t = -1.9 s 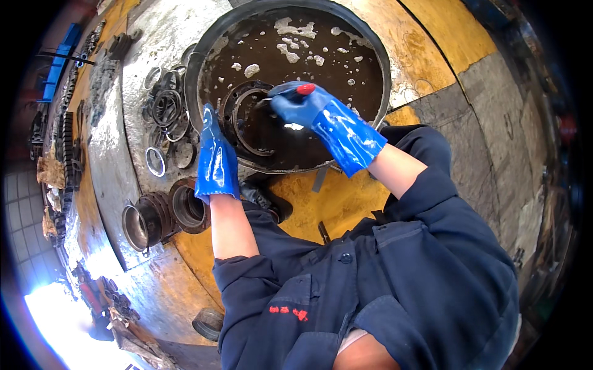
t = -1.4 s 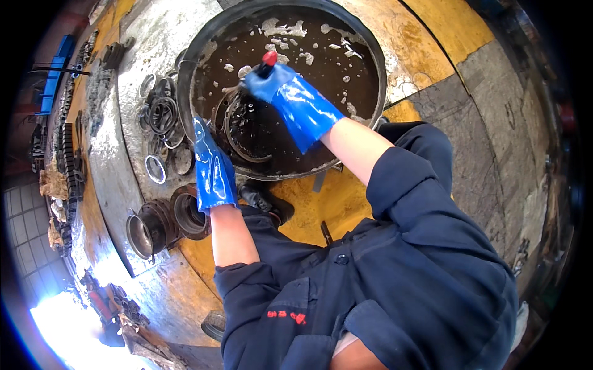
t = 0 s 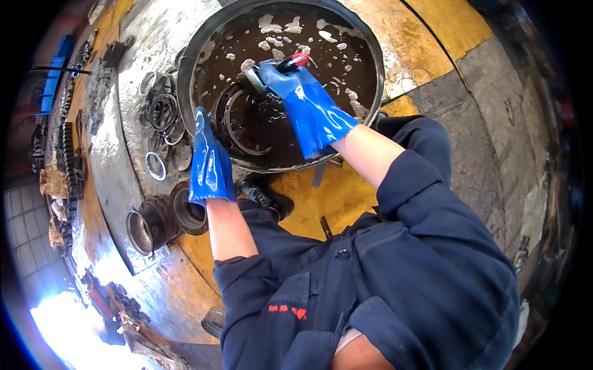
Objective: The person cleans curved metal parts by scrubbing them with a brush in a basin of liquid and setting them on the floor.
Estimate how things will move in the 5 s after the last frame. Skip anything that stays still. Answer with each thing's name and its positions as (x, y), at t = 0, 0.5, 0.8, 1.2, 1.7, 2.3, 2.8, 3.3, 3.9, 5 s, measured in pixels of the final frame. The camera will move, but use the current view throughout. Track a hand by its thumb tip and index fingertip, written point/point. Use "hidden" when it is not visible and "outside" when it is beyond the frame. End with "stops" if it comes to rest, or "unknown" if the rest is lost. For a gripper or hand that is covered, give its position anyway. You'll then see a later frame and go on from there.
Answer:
brush with red-tipped black handle: (273, 72) (268, 153) (295, 145) (254, 122) (262, 117) (290, 91) (273, 113) (248, 108) (299, 75) (267, 48)
dark curved metal ring part: (236, 118) (235, 119) (240, 118) (243, 119) (247, 120) (257, 115) (245, 121) (241, 124) (248, 118) (260, 119)
left hand: (201, 112)/(214, 106) (203, 111)/(212, 109) (204, 115)/(210, 110) (217, 112)/(218, 108) (222, 113)/(224, 108) (231, 117)/(225, 104) (231, 121)/(223, 105) (189, 116)/(219, 106) (199, 106)/(229, 99) (217, 104)/(236, 100)
right hand: (266, 73)/(265, 85) (262, 155)/(253, 150) (294, 149)/(289, 145) (264, 115)/(247, 107) (266, 131)/(269, 125) (270, 88)/(267, 89) (274, 122)/(273, 113) (240, 111)/(244, 116) (291, 72)/(296, 83) (259, 42)/(270, 49)

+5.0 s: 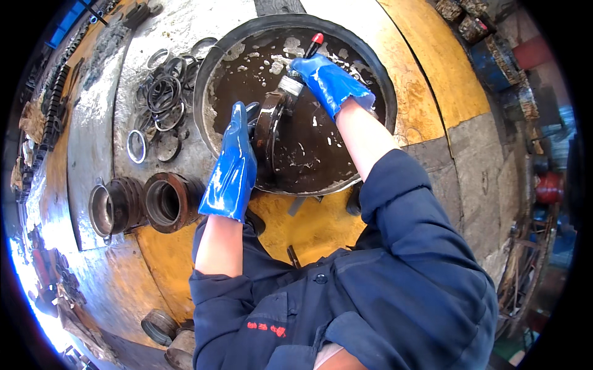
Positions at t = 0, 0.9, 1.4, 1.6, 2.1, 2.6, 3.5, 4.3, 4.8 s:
brush with red-tipped black handle: (298, 70) (313, 108) (341, 86) (305, 93) (323, 97) (300, 79) (296, 104) (277, 113) (310, 113)
dark curved metal ring part: (268, 135) (248, 131) (269, 127) (250, 132) (270, 126) (254, 124) (248, 125) (252, 130) (255, 122)
left hand: (234, 106)/(249, 109) (269, 101)/(273, 104) (274, 137)/(271, 119) (266, 151)/(263, 125) (267, 149)/(261, 124) (256, 135)/(254, 118) (251, 121)/(234, 109) (256, 125)/(253, 110) (252, 136)/(240, 109)
right hand: (294, 62)/(299, 71) (311, 113)/(314, 115) (341, 73)/(332, 88) (306, 80)/(300, 97) (324, 87)/(321, 98) (300, 67)/(297, 84) (286, 110)/(283, 105) (273, 112)/(262, 114) (305, 107)/(301, 116)

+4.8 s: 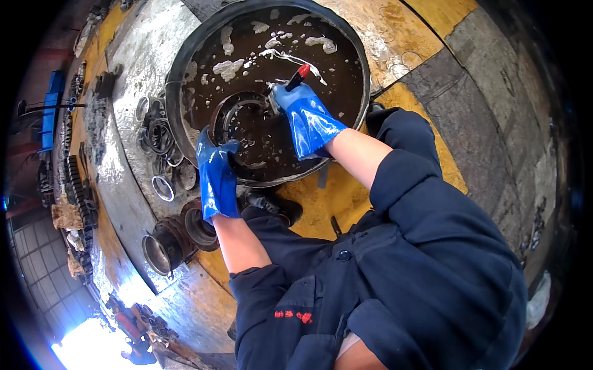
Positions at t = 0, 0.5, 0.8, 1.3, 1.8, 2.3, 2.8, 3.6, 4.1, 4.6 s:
brush with red-tipped black handle: (286, 90) (237, 109) (257, 76) (285, 78) (286, 50) (244, 85) (286, 77) (252, 78) (243, 90) (240, 75)
dark curved metal ring part: (233, 128) (234, 130) (234, 132) (237, 135) (242, 127) (236, 139) (240, 125) (226, 131) (227, 127) (231, 128)
right hand: (276, 87)/(280, 97) (228, 114)/(233, 121) (247, 78)/(249, 89) (277, 81)/(281, 85) (279, 45)/(279, 59) (240, 81)/(254, 89) (279, 73)/(285, 77) (244, 79)/(248, 92) (235, 91)/(240, 102) (224, 67)/(236, 77)

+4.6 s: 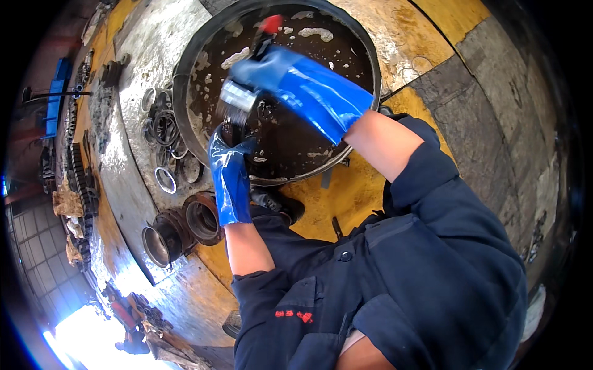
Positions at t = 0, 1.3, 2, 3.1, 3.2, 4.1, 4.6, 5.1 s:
brush with red-tipped black handle: (248, 74) (281, 113) (294, 85) (304, 59) (307, 54) (296, 65) (268, 73) (264, 77)
dark curved metal ring part: (237, 127) (249, 121) (245, 124) (247, 133) (249, 131) (253, 118) (241, 125) (238, 125)
left hand: (253, 140)/(238, 123) (248, 119)/(239, 110) (251, 128)/(238, 111) (263, 103)/(256, 102) (263, 107)/(258, 105) (259, 151)/(247, 127) (243, 138)/(236, 127) (240, 132)/(230, 124)
right hand: (232, 65)/(244, 75) (271, 125)/(277, 120) (290, 77)/(284, 85) (293, 61)/(294, 67) (292, 58)/(293, 65) (290, 65)/(293, 70) (260, 74)/(261, 89) (253, 80)/(253, 89)

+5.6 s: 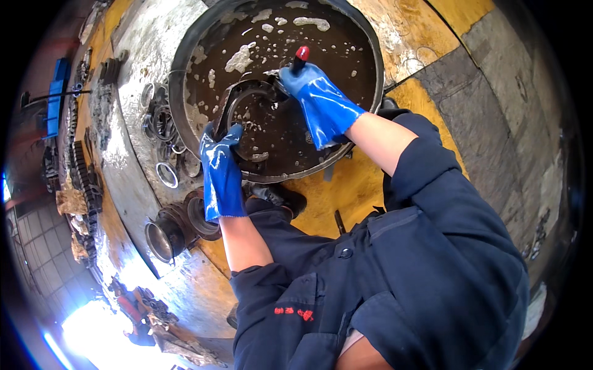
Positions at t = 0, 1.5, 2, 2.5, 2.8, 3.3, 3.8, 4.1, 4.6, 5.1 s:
brush with red-tipped black handle: (289, 77) (239, 112) (297, 80) (298, 59) (301, 35) (289, 48) (279, 77) (264, 105) (233, 82) (235, 94)
dark curved metal ring part: (235, 116) (238, 130) (239, 121) (244, 127) (255, 121) (237, 112) (238, 125) (232, 129) (218, 139) (223, 135)
left hand: (238, 126)/(229, 118) (196, 122)/(221, 111) (199, 123)/(223, 115) (246, 107)/(243, 108) (260, 123)/(258, 112) (234, 142)/(237, 138) (222, 131)/(221, 106) (196, 132)/(217, 133) (194, 138)/(222, 129) (199, 140)/(209, 131)
right hand: (283, 70)/(288, 81) (239, 102)/(243, 110) (289, 76)/(289, 89) (292, 58)/(295, 70) (298, 32)/(294, 45) (283, 51)/(281, 59) (271, 74)/(273, 82) (256, 110)/(247, 115) (227, 82)/(233, 88) (222, 102)/(228, 112)

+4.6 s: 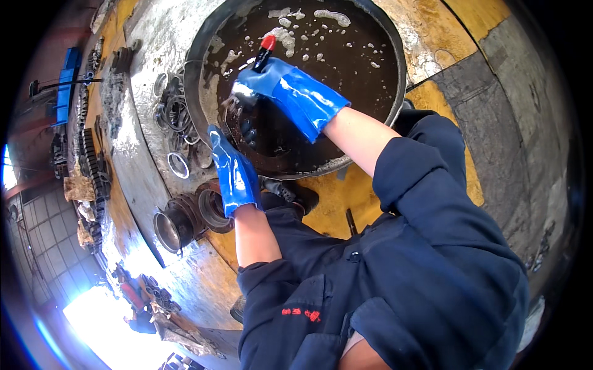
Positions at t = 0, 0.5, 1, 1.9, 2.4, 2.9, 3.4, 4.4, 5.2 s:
brush with red-tipped black handle: (252, 74) (256, 87) (281, 62) (269, 74) (292, 152) (295, 81) (269, 138) (252, 78) (266, 64)
left hand: (211, 129)/(240, 121) (215, 132)/(226, 123) (227, 128)/(239, 119) (213, 130)/(227, 124) (215, 127)/(230, 120) (217, 127)/(238, 117) (214, 131)/(223, 124) (217, 128)/(228, 122) (248, 123)/(253, 117)
right hand: (246, 74)/(252, 80) (241, 94)/(247, 104) (272, 60)/(273, 70) (260, 84)/(262, 96) (283, 155)/(281, 145) (282, 84)/(287, 96) (267, 137)/(271, 142) (247, 77)/(254, 88) (261, 61)/(265, 75)

